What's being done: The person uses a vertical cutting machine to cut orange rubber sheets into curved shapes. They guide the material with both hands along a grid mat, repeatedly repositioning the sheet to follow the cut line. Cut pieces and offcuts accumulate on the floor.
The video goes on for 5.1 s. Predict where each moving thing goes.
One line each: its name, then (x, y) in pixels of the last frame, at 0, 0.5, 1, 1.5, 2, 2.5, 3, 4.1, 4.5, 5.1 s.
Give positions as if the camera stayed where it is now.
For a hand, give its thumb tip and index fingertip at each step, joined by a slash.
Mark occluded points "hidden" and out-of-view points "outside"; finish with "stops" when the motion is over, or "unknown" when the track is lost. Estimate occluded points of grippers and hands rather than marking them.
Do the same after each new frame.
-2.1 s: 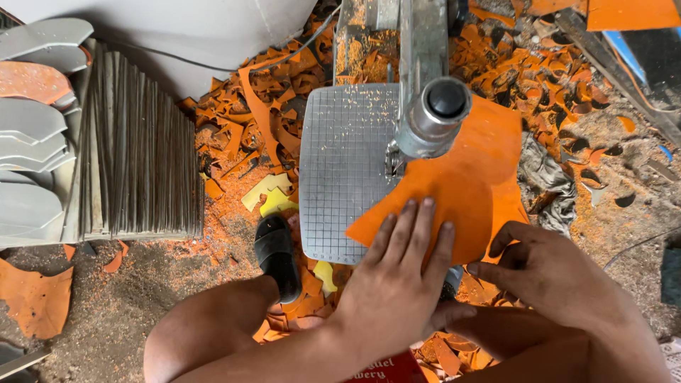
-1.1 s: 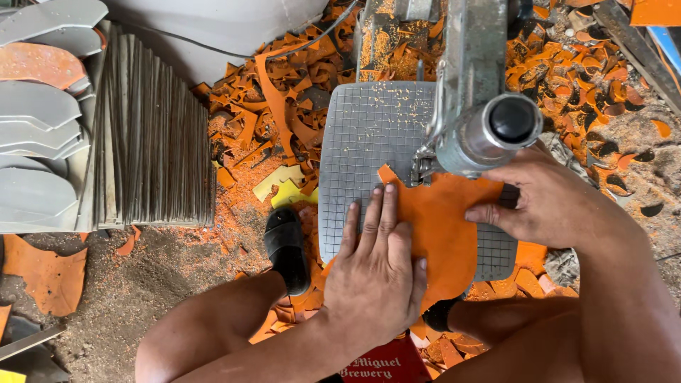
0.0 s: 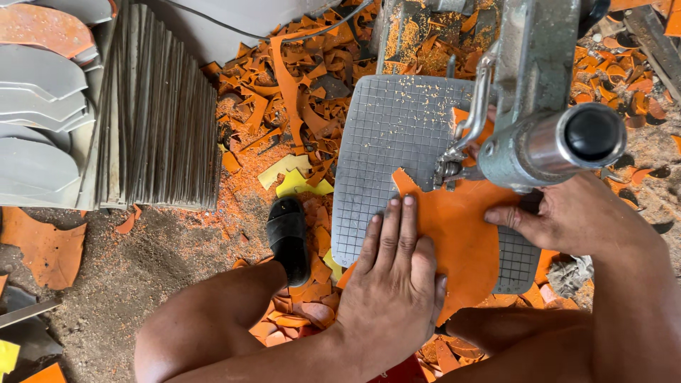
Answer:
orange rubber sheet: (447, 239) (440, 229) (420, 207) (413, 194) (412, 177) (425, 164) (432, 157) (446, 143) (447, 134) (451, 120)
left hand: (438, 276)/(417, 239) (408, 244)/(402, 217) (368, 185)/(409, 145) (353, 142)/(403, 93) (359, 101)/(405, 53) (408, 162)/(391, 111) (431, 146)/(419, 89) (426, 119)/(448, 56) (420, 110)/(451, 45) (420, 97)/(454, 29)
right hand: (485, 221)/(491, 165) (478, 222)/(488, 174) (457, 227)/(488, 162) (447, 222)/(493, 159) (437, 217)/(499, 159) (480, 265)/(494, 205) (502, 255)/(480, 236) (482, 247)/(472, 221) (476, 241)/(472, 215) (472, 226)/(475, 200)

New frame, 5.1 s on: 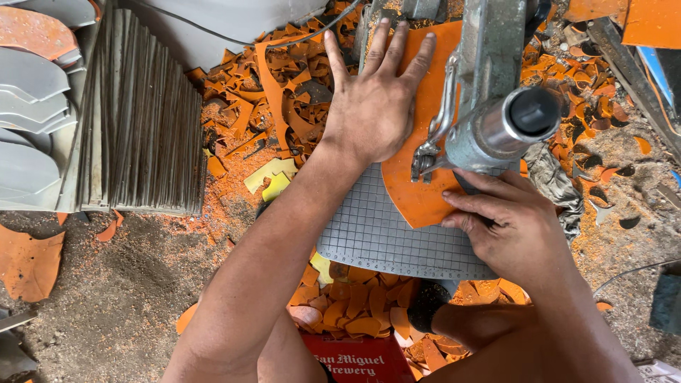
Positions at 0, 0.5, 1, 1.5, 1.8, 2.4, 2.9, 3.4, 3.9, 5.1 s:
orange rubber sheet: (426, 119) (419, 110) (419, 106) (426, 99) (433, 91) (523, 87) (534, 90) (563, 113) (566, 158) (550, 234)
left hand: (397, 98)/(426, 34) (402, 161)/(379, 131) (415, 218)/(384, 177) (408, 206)/(388, 166) (402, 197)/(391, 156) (403, 176)/(403, 138) (404, 176)/(412, 133) (409, 169)/(424, 124) (397, 171)/(396, 147) (393, 230)/(401, 186)
right hand: (450, 220)/(451, 195) (443, 217)/(448, 194) (441, 213)/(449, 192) (438, 204)/(448, 184) (437, 198)/(448, 180) (432, 192)/(441, 179) (469, 185)/(461, 173) (459, 201)/(458, 173) (441, 204)/(456, 155) (436, 196)/(460, 163)

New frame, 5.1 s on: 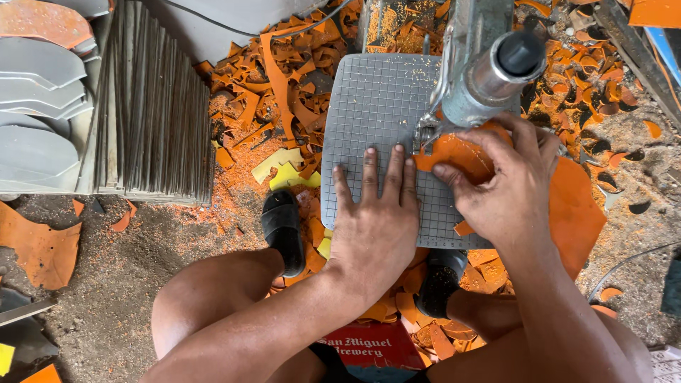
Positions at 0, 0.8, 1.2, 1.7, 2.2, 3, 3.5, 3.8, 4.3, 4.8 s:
orange rubber sheet: (548, 202) (549, 198) (552, 189) (551, 108) (526, 19) (260, 116) (257, 144) (337, 100) (369, 73) (395, 59)
left hand: (396, 204)/(403, 161) (413, 184)/(402, 144) (411, 173)/(405, 133) (394, 135)/(404, 95) (389, 97)/(415, 54) (339, 159)/(338, 125) (343, 167)/(312, 101) (379, 170)/(349, 113) (386, 185)/(405, 111) (378, 161)/(408, 123)
right hand: (438, 171)/(460, 137) (438, 158)/(470, 117) (440, 152)/(469, 112) (468, 131)/(466, 118) (468, 71)/(465, 55) (412, 208)/(398, 179) (355, 244)/(358, 222) (400, 237)/(403, 213) (442, 187)/(455, 173) (438, 180)/(447, 168)

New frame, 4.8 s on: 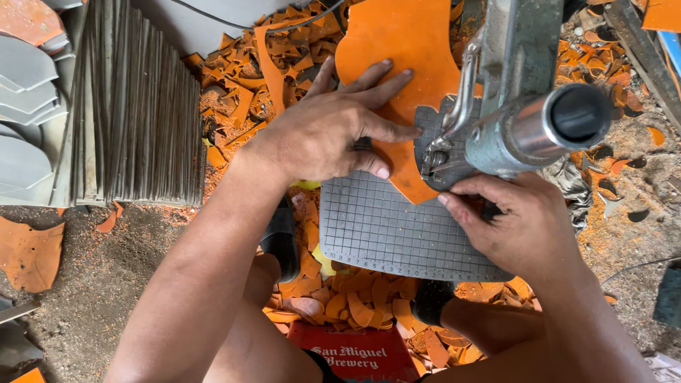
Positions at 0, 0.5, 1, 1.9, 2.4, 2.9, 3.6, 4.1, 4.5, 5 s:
orange rubber sheet: (402, 69) (409, 65) (412, 60) (357, 71) (325, 80) (309, 104) (295, 240) (379, 203) (378, 185) (380, 184)
left hand: (381, 180)/(414, 139) (386, 171)/(417, 132) (390, 166)/(421, 127) (389, 179)/(401, 123) (394, 184)/(383, 123) (402, 184)/(374, 131) (397, 262)/(368, 226) (407, 245)/(374, 165) (412, 235)/(381, 150) (414, 231)/(377, 146)
right hand: (445, 202)/(455, 189) (445, 192)/(456, 184) (449, 189)/(461, 178) (478, 165)/(481, 147) (467, 154)/(465, 143) (469, 143)/(472, 134) (421, 269)/(411, 245) (464, 234)/(474, 209) (468, 218)/(467, 203) (467, 211)/(471, 194)

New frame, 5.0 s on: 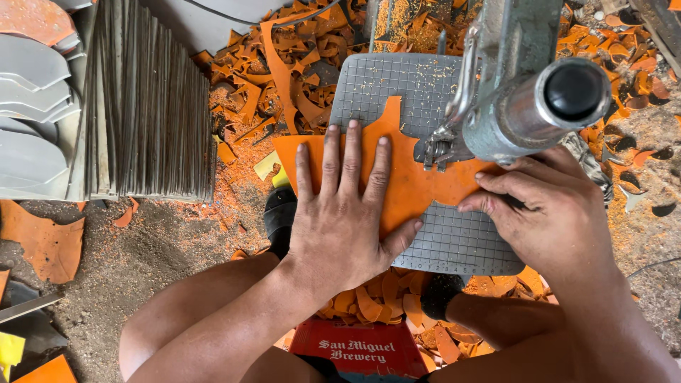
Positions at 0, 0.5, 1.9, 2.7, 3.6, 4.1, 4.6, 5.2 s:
orange rubber sheet: (383, 176) (380, 166) (380, 115) (410, 252) (380, 174) (387, 138) (393, 132) (376, 139)
left hand: (417, 223)/(379, 138) (419, 214)/(383, 123) (417, 182)/(412, 89) (363, 282)/(377, 208) (368, 214)/(378, 147) (396, 173)/(406, 110) (396, 165)/(412, 108) (396, 166)/(390, 110)
right hand: (472, 202)/(476, 185) (473, 191)/(473, 180) (496, 145)/(508, 131) (450, 284)/(466, 262) (458, 201)/(460, 178) (450, 199)/(456, 180) (452, 194)/(456, 175) (460, 168)/(475, 148)

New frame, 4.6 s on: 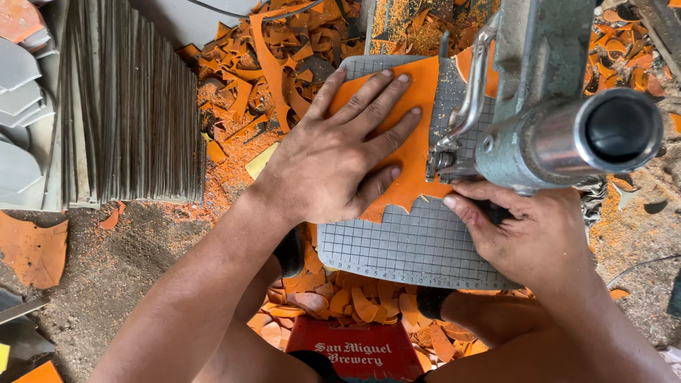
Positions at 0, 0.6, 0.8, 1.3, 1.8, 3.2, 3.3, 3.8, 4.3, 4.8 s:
orange rubber sheet: (392, 138) (373, 146) (370, 146) (368, 160) (365, 169) (434, 234) (434, 233) (431, 231) (436, 222) (444, 212)
left hand: (395, 174)/(412, 113) (395, 175)/(388, 115) (394, 177)/(381, 118) (408, 198)/(389, 137) (427, 232)/(401, 150) (375, 293)/(397, 216) (377, 290)/(397, 216) (367, 282)/(392, 213) (371, 275)/(394, 202) (391, 266)/(400, 194)
right hand: (453, 203)/(457, 183) (462, 176)/(477, 156) (463, 170)/(486, 147) (470, 150)/(496, 124) (477, 137)/(507, 113) (477, 259)/(484, 211) (444, 290)/(481, 228) (405, 311)/(456, 242) (412, 295)/(458, 232) (431, 287)/(470, 217)

